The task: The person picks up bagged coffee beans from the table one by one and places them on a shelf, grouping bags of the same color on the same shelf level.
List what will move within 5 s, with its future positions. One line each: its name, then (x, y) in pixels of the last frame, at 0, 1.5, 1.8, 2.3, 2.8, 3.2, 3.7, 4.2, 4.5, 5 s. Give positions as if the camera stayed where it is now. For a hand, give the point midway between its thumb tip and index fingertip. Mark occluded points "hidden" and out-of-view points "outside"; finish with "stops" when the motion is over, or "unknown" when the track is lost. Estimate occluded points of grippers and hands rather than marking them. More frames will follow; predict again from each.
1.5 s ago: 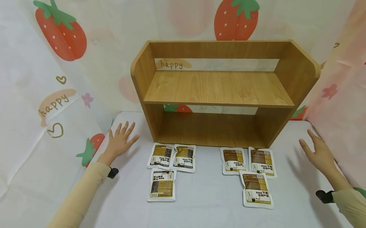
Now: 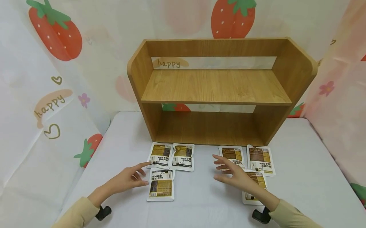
white and gold coffee bag: (161, 184) (162, 185) (163, 186) (162, 187) (164, 176) (168, 161) (173, 146) (176, 131) (175, 124) (174, 114)
left hand: (150, 169) (152, 176) (153, 176) (153, 176) (154, 167) (157, 154) (161, 141) (162, 127) (161, 121) (159, 112)
right hand: (209, 162) (171, 176) (172, 176) (172, 177) (175, 167) (178, 157) (183, 143) (186, 130) (186, 123) (185, 115)

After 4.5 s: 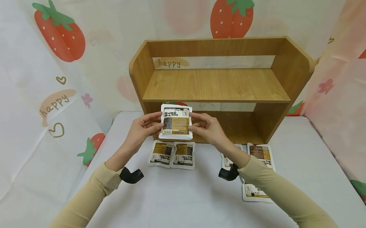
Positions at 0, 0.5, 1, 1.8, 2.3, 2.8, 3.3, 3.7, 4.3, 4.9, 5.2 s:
white and gold coffee bag: (176, 122) (174, 113) (175, 103) (176, 87) (175, 83) stops
left hand: (162, 119) (161, 110) (160, 102) (164, 88) (164, 84) (163, 83) (163, 82) (162, 83) (160, 89) (157, 102) (156, 112)
right hand: (187, 121) (185, 113) (185, 104) (186, 91) (185, 87) (181, 87) (181, 87) (182, 87) (186, 90) (187, 104) (182, 116)

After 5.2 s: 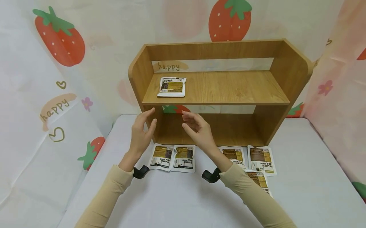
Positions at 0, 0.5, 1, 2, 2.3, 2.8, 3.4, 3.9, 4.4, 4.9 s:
white and gold coffee bag: (162, 157) (162, 157) (162, 157) (161, 157) (161, 156) (159, 155) (158, 154) (161, 151) (168, 146) (179, 140)
left hand: (155, 115) (155, 132) (154, 143) (154, 150) (153, 150) (151, 149) (149, 150) (152, 151) (159, 147) (168, 141)
right hand: (181, 119) (175, 133) (171, 148) (165, 152) (166, 153) (165, 152) (163, 152) (167, 150) (174, 146) (186, 141)

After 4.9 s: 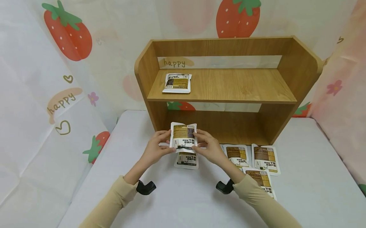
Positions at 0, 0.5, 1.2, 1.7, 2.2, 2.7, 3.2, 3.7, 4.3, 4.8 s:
white and gold coffee bag: (184, 137) (197, 133) (210, 128) (219, 114) (219, 93) (217, 85) stops
left hand: (172, 138) (183, 134) (196, 130) (204, 117) (206, 97) (205, 88) (204, 85) (203, 86) (197, 95) (190, 115)
right hand: (190, 138) (202, 137) (218, 132) (227, 120) (227, 98) (223, 89) (222, 86) (223, 86) (219, 99) (208, 122)

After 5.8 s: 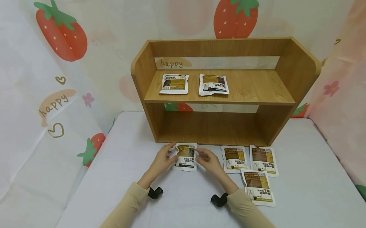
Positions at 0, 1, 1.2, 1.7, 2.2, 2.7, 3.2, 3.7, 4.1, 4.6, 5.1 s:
white and gold coffee bag: (185, 156) (185, 157) (186, 158) (191, 159) (204, 156) (223, 150) (239, 140) (252, 131) (260, 118) (260, 99) (258, 88)
left hand: (176, 146) (177, 153) (177, 154) (182, 156) (194, 153) (209, 147) (224, 139) (235, 131) (241, 118) (242, 101) (241, 90)
right hand: (193, 151) (191, 154) (192, 154) (197, 155) (209, 153) (227, 147) (244, 139) (257, 131) (266, 120) (266, 101) (262, 92)

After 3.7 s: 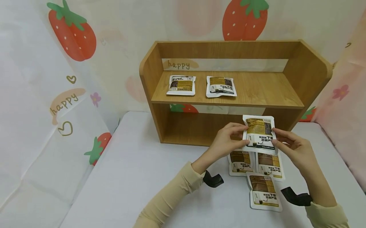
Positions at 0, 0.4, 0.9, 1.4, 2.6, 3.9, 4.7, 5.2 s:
white and gold coffee bag: (260, 134) (268, 121) (269, 102) (266, 90) (268, 88) stops
left hand: (242, 133) (249, 121) (250, 104) (249, 92) (255, 89) (250, 128) (246, 163) (245, 175)
right hand: (265, 134) (274, 123) (275, 103) (270, 95) (270, 90) (269, 126) (260, 165) (264, 177)

